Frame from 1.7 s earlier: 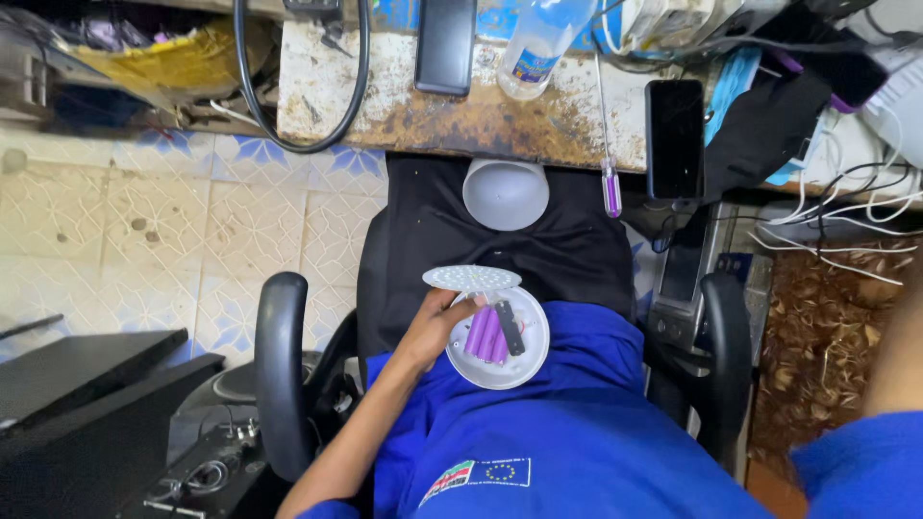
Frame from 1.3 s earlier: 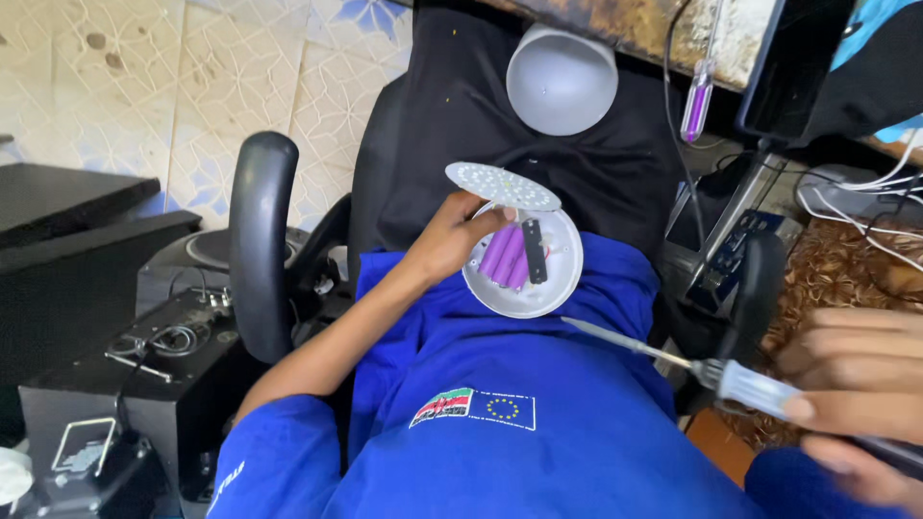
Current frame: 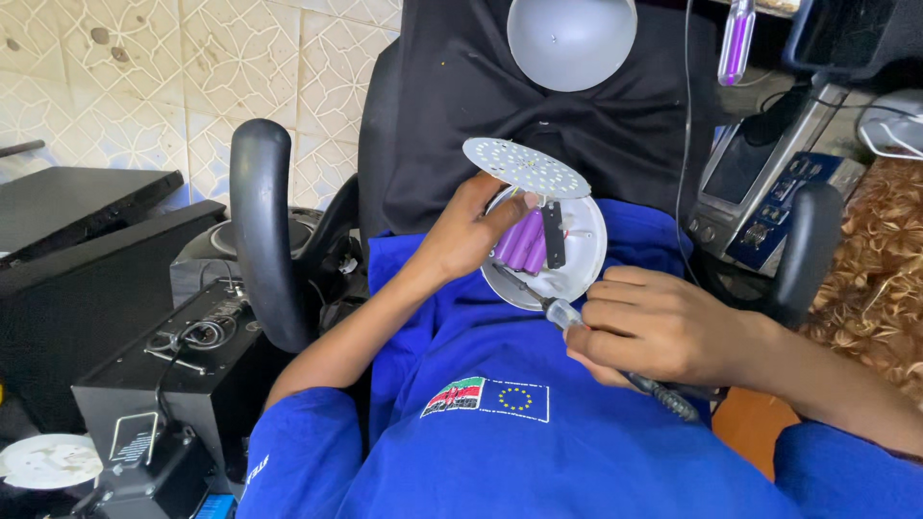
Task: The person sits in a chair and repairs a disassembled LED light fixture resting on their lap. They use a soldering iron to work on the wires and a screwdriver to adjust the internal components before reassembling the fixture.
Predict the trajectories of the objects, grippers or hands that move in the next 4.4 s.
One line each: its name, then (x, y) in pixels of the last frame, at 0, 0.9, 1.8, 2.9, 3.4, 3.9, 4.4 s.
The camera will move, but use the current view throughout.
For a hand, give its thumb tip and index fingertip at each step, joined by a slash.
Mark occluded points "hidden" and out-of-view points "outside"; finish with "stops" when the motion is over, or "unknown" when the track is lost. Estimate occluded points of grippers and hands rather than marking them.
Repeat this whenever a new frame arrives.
white LED bulb housing with purple batteries and LED plate: (542, 245) (541, 242) (542, 239) (540, 216) (533, 212) (577, 169) (588, 131)
soldering iron: (568, 320) (560, 320) (557, 320) hidden hidden hidden (641, 34)
left hand: (533, 200)/(543, 187) (531, 195)/(543, 189) (531, 189)/(542, 191) (525, 173)/(535, 173) (519, 166)/(532, 148) (581, 117)/(555, 138) (579, 120)/(549, 83)
right hand: (574, 342)/(577, 339) (562, 349)/(559, 343) (562, 349)/(554, 345) unknown

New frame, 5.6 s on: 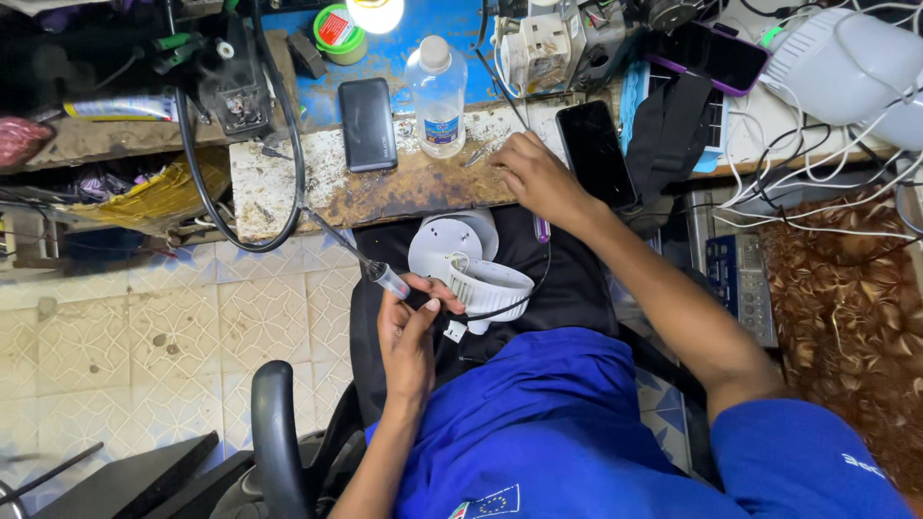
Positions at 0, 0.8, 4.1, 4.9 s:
soldering iron: (392, 283) (391, 275) (360, 75) (366, 97)
small metal blade: (475, 156) (470, 159) hidden outside
left hand: (436, 302)/(426, 283) (437, 299)/(425, 281) (342, 76)/(398, 77) (345, 82)/(423, 87)
right hand: (502, 175)/(492, 166) (486, 157)/(475, 153) outside outside

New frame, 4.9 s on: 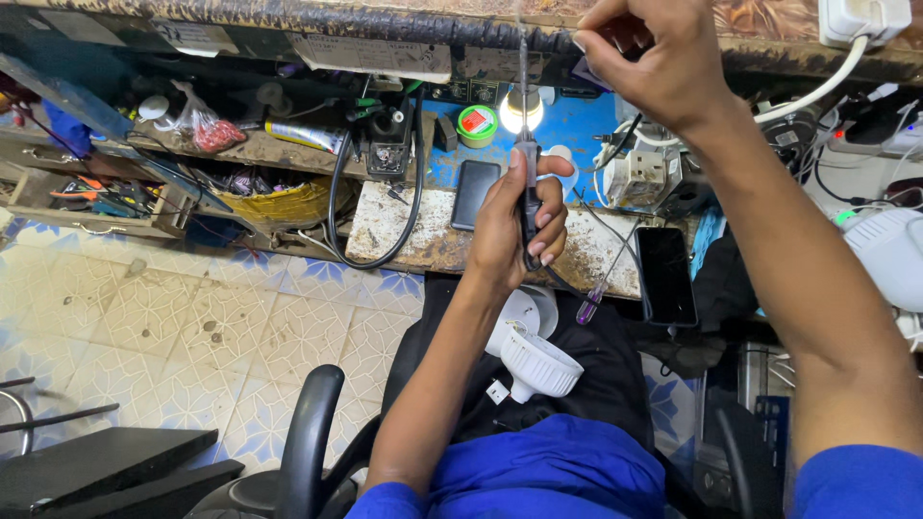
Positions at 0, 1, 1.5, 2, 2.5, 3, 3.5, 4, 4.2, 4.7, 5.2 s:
small metal blade: (578, 40) (532, 25) (533, 22) (532, 34) (530, 34) (529, 39) (532, 36) (530, 35) (531, 27) (536, 27) (543, 18)
left hand: (516, 153)/(571, 169) (509, 149)/(548, 168) (508, 151)/(552, 152) (508, 154)/(550, 146) (506, 152)/(552, 148) (507, 146)/(549, 145) (517, 150)/(539, 150) (531, 150)/(530, 159) (540, 150)/(530, 169) (545, 149)/(534, 177) (548, 150)/(569, 158)
right hand: (580, 31)/(587, 37) (566, 17)/(572, 34) (563, 13)/(579, 35) (563, 20)/(576, 38) (562, 20)/(573, 38) (559, 21)/(570, 39) (554, 23)/(566, 40) (556, 22)/(567, 37) (556, 21)/(568, 39) (558, 21)/(572, 39) (566, 17)/(576, 37)

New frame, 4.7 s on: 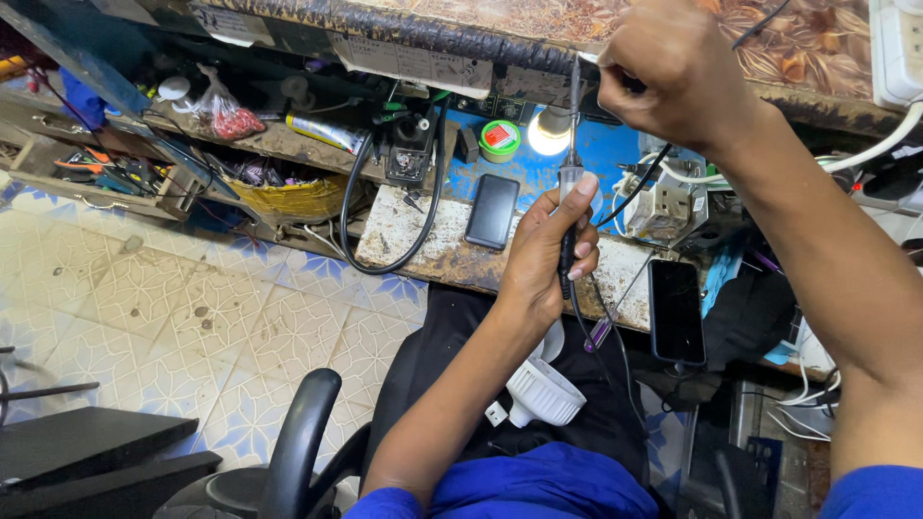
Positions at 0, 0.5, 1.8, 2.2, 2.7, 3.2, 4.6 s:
soldering iron: (570, 187) (574, 190) (578, 190) (576, 189) (569, 193) (571, 196) (582, 221)
small metal blade: (588, 58) (597, 50) (594, 72) (597, 62) (599, 68) (610, 62) hidden
left hand: (587, 182)/(571, 208) (590, 184)/(609, 194) (590, 193)/(595, 198) (597, 197)/(581, 206) (594, 201)/(574, 205) (589, 201)/(574, 207) (594, 231)/(600, 227)
right hand: (612, 54)/(625, 74) (620, 51)/(630, 72) (616, 67)/(632, 85) (619, 61)/(636, 81) (620, 65)/(635, 86) (630, 64)/(637, 81) (763, 92)/(760, 89)

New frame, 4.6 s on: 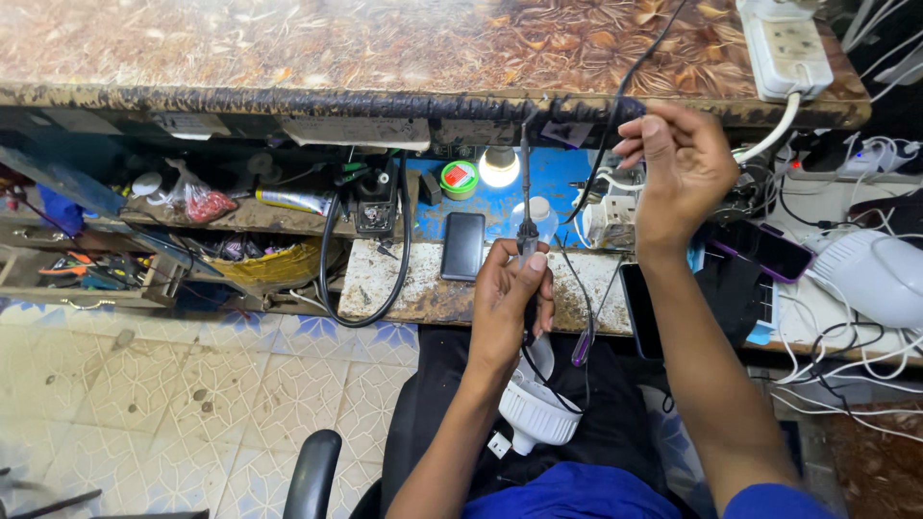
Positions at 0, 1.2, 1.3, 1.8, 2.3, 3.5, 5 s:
soldering iron: (526, 249) (555, 256) (558, 252) (565, 228) (567, 227) (563, 228) (558, 226)
small metal blade: hidden (691, 110) (687, 126) (610, 119) (593, 120) stops
left hand: (539, 257)/(544, 251) (550, 255)/(586, 253) (553, 248)/(591, 248) (559, 217)/(605, 240) (552, 216)/(600, 246) (553, 217)/(595, 242) (555, 218)/(564, 235)
right hand: (650, 114)/(649, 111) (697, 128)/(692, 128) (687, 149)/(683, 151) (631, 122)/(632, 121) (610, 124)/(613, 131) stops

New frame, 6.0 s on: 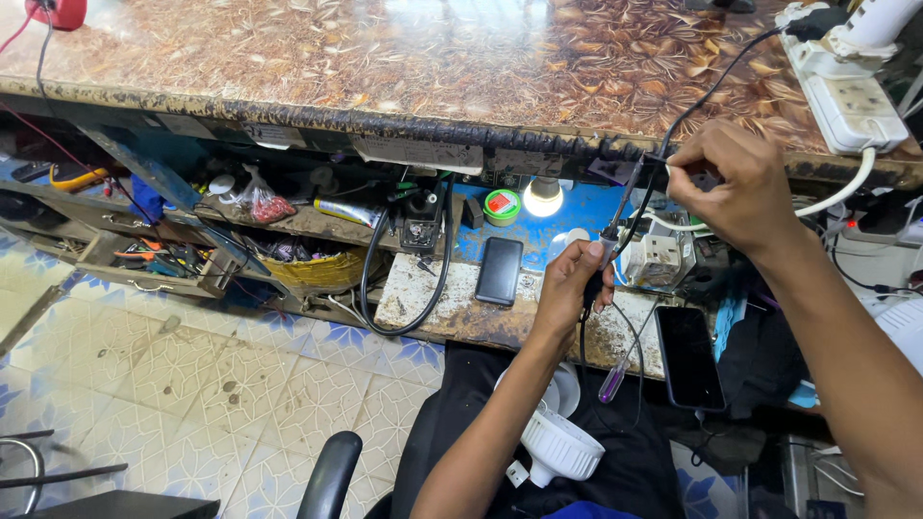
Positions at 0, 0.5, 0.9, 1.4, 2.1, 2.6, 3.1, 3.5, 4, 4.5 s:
left hand: (600, 245)/(601, 266) (596, 244)/(617, 262) (609, 252)/(610, 269) (612, 250)/(632, 273) (601, 244)/(639, 276) (598, 245)/(635, 272) (605, 253)/(631, 274) (606, 253)/(630, 274) (610, 255)/(623, 274) (615, 254)/(624, 268)

